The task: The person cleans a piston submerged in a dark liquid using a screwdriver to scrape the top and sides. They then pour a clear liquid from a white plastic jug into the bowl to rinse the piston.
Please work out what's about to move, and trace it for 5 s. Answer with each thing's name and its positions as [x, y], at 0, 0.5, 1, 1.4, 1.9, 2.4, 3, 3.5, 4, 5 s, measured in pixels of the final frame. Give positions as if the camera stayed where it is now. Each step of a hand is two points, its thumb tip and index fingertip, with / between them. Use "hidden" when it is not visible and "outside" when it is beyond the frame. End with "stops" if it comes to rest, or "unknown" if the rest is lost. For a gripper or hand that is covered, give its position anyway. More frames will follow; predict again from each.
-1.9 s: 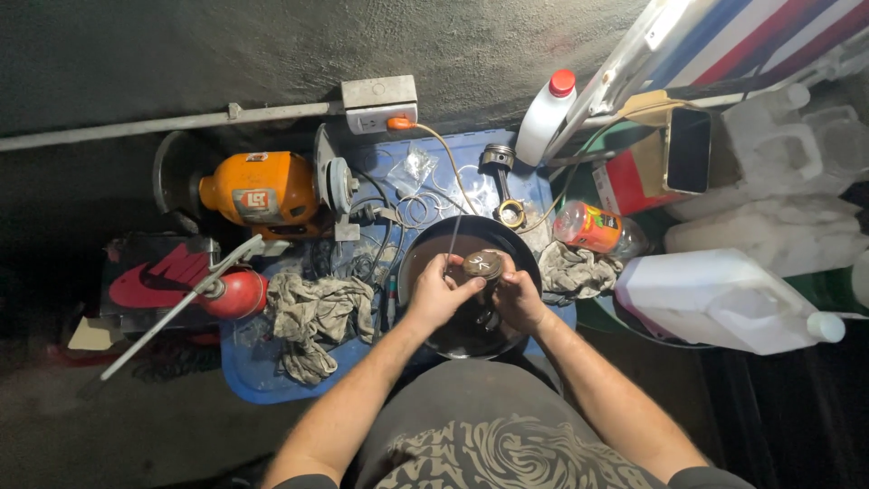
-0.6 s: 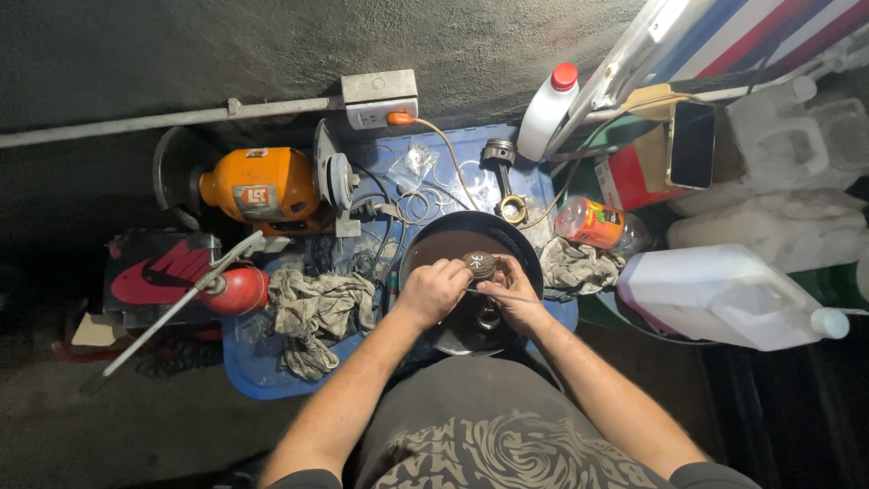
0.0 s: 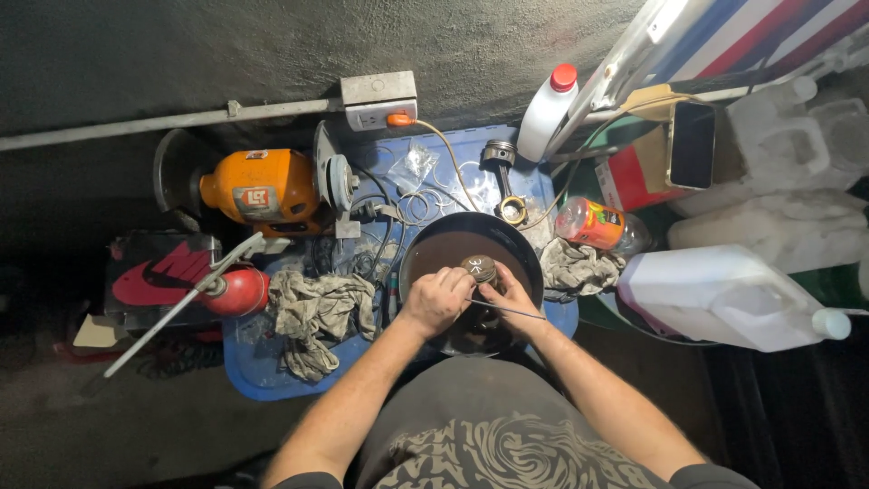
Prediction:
orange-handled screwdriver: [471, 300] [460, 294] [410, 263] [417, 268] [421, 276] [435, 266] [440, 281] [441, 281] [441, 280] [434, 266]
left hand: [473, 286]/[467, 282] [467, 290]/[461, 281] [437, 270]/[402, 266] [443, 272]/[407, 269] [448, 277]/[417, 278] [449, 260]/[434, 290] [472, 279]/[472, 289] [474, 279]/[472, 285] [473, 281]/[470, 287] [461, 268]/[462, 274]
right hand: [476, 282]/[483, 256] [475, 282]/[479, 254] [481, 280]/[492, 249] [478, 282]/[491, 248] [475, 288]/[485, 254] [475, 286]/[478, 258] [493, 281]/[497, 253] [502, 275]/[492, 251] stops

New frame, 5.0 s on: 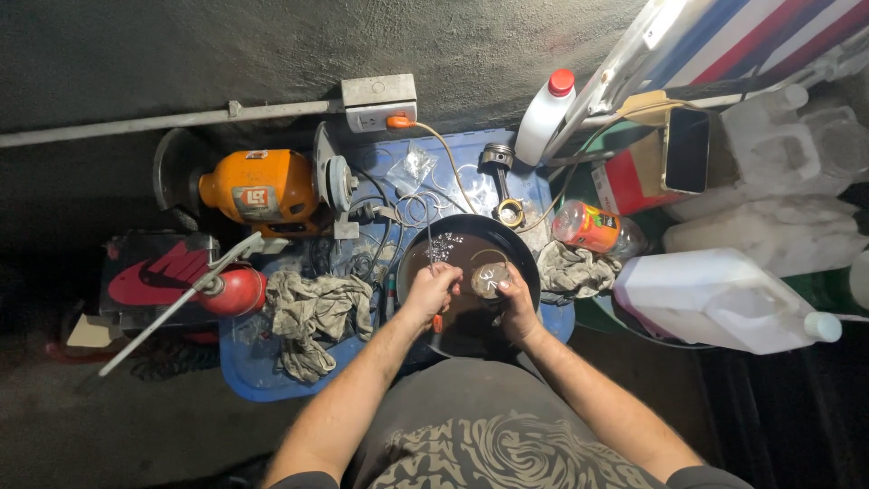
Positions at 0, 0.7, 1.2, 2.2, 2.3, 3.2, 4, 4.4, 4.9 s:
piston with connecting rod: [490, 283] [502, 317] [496, 305] [502, 273] [498, 275] [504, 276] [498, 275] stops
orange-handled screwdriver: [433, 269] [445, 267] [402, 224] [431, 257] [418, 243] [443, 285] [445, 290] [450, 290] [456, 294]
thin metal piston ring: [486, 268] [479, 287] [413, 210] stops
left hand: [459, 270]/[461, 277] [478, 266]/[480, 274] [416, 204]/[404, 192] [449, 254]/[444, 255] [436, 230]/[432, 232] [447, 288]/[433, 296] [447, 289]/[436, 305] [454, 289]/[444, 304] [457, 292]/[454, 312]
right hand: [499, 282]/[490, 267] [511, 274]/[478, 303] [511, 265]/[480, 289] [524, 278]/[498, 258] [517, 279]/[495, 258] [531, 259]/[504, 263] [523, 241]/[482, 261] [517, 243]/[475, 258] [521, 246]/[478, 254]

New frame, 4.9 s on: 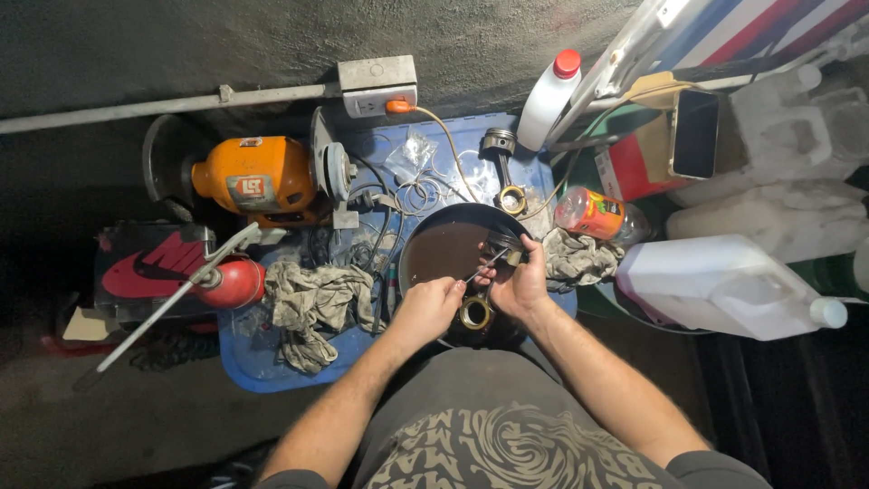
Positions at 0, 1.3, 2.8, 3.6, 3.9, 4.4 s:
orange-handled screwdriver: [459, 285] [456, 254] [456, 278] stops
left hand: [461, 283]/[458, 303] [479, 269]/[474, 257] [458, 273]/[456, 300] stops
right hand: [526, 235]/[481, 244] [525, 248]/[488, 235] [530, 228]/[500, 244] stops

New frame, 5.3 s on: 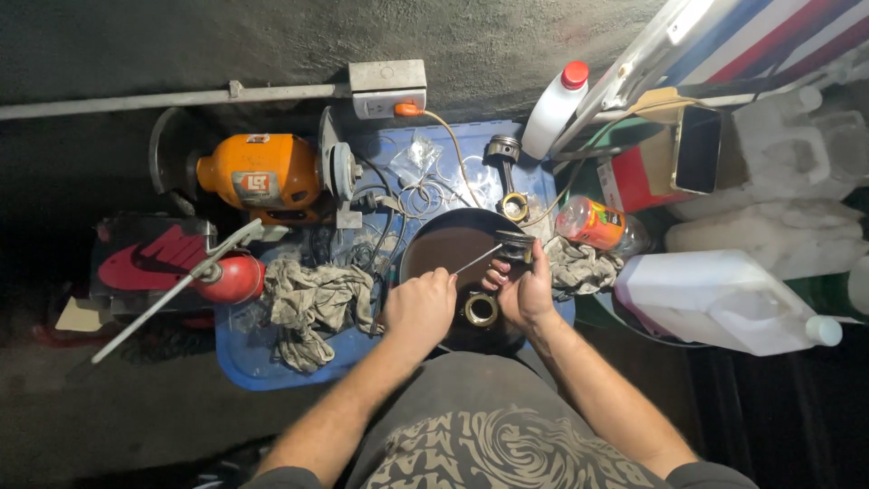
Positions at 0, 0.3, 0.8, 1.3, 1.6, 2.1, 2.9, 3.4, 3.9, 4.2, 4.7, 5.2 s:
piston with connecting rod: [509, 259] [509, 255] [516, 256] [496, 264] [502, 261] [504, 261] [494, 267] [492, 267] [488, 268] [485, 260] [482, 260] [482, 281]
orange-handled screwdriver: [445, 278] [440, 271] [444, 262] [441, 258] [440, 274] [441, 275] [443, 257] [472, 272] [471, 282] [458, 287] [452, 265] [443, 264]
left hand: [455, 275]/[440, 292] [452, 269]/[435, 282] [454, 263]/[444, 273] [458, 256]/[438, 268] [453, 272]/[435, 286] [456, 274]/[438, 284] [467, 267]/[451, 260] [480, 259]/[476, 255] [475, 270]/[463, 268] [476, 279]/[466, 283] [471, 264]/[463, 272] [470, 263]/[459, 265]
right hand: [541, 238]/[504, 251] [536, 235]/[508, 244] [494, 246]/[505, 253] [482, 250]/[485, 266] [498, 252]/[505, 264] [489, 253]/[502, 266] [477, 263]/[491, 268] [470, 273]/[486, 263] [495, 269]/[484, 261] [492, 264]/[489, 257] [482, 265]/[486, 244] [499, 262]/[478, 272]

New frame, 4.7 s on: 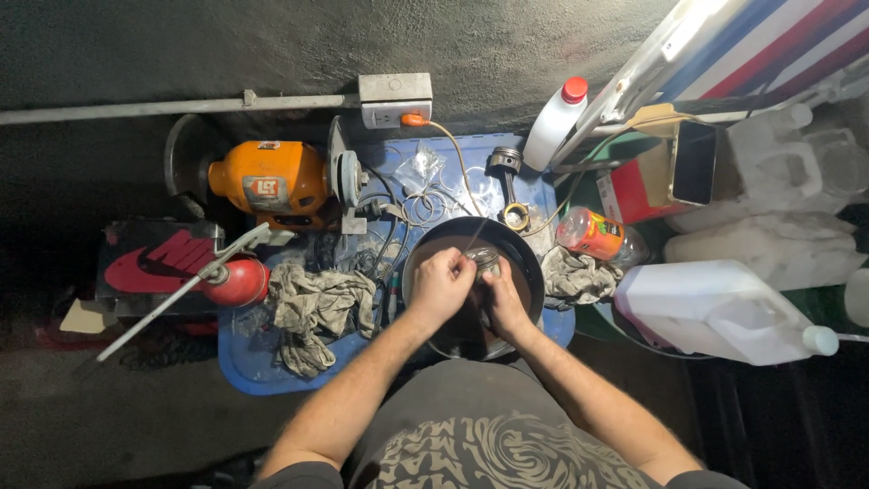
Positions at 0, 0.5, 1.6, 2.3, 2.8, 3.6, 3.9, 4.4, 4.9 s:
piston with connecting rod: [483, 265] [484, 286] [497, 275] [501, 270] [495, 268] [495, 268] [497, 266] [501, 258] [501, 257]
orange-handled screwdriver: [455, 269] [445, 267] [441, 255] [433, 254] [446, 284] [452, 293] [458, 296] [457, 285] [460, 287]
left hand: [473, 268]/[465, 276] [473, 267]/[461, 269] [461, 257]/[450, 267] [458, 249]/[444, 256] [452, 282]/[437, 297] [458, 289]/[455, 313] [458, 290]/[461, 317] [461, 281]/[454, 304] [465, 279]/[462, 303]
right hand: [484, 269]/[488, 250] [501, 267]/[479, 278] [517, 278]/[508, 256] [528, 253]/[493, 248] [519, 245]/[493, 259] [523, 243]/[496, 267] [524, 242]/[494, 265] [528, 241]/[495, 259] [535, 242]/[497, 260]

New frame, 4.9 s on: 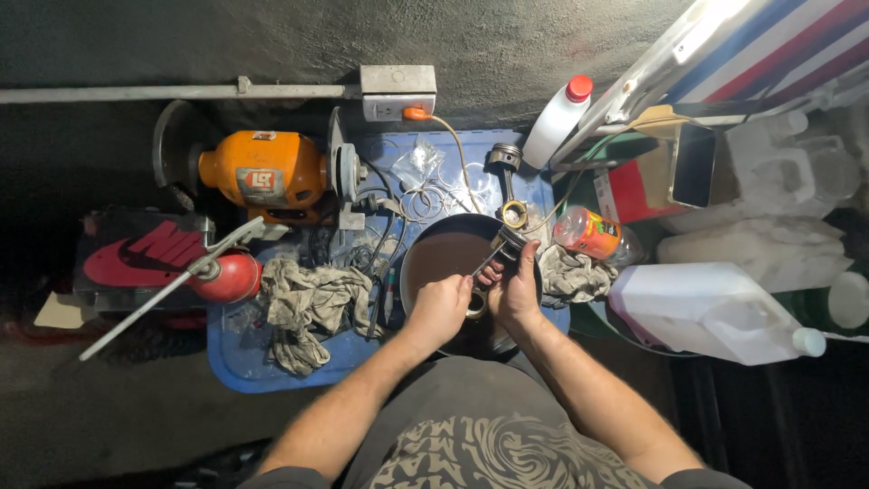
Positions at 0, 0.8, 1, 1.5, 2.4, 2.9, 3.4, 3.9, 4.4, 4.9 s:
piston with connecting rod: [504, 254] [519, 244] [515, 243] [502, 258] [501, 269] [498, 267] [500, 269] [492, 273] [490, 282] [489, 288]
orange-handled screwdriver: [462, 284] [466, 281] [465, 281] [449, 252] [440, 248] [480, 275] [435, 266] [445, 261] [458, 272] [451, 280]
left hand: [467, 276]/[463, 300] [469, 277]/[467, 300] [467, 278]/[461, 300] [463, 253]/[448, 265] [474, 261]/[456, 250] [493, 264]/[482, 266] [442, 268]/[447, 269] [478, 285]/[461, 250] [499, 290]/[495, 259] [490, 301]/[490, 265]
right hand: [538, 240]/[499, 257] [541, 244]/[512, 245] [546, 240]/[506, 252] [536, 245]/[489, 261] [541, 244]/[481, 261] [531, 245]/[490, 281] [538, 238]/[485, 256] [519, 246]/[482, 266] [510, 266]/[485, 269] [509, 282]/[481, 270]

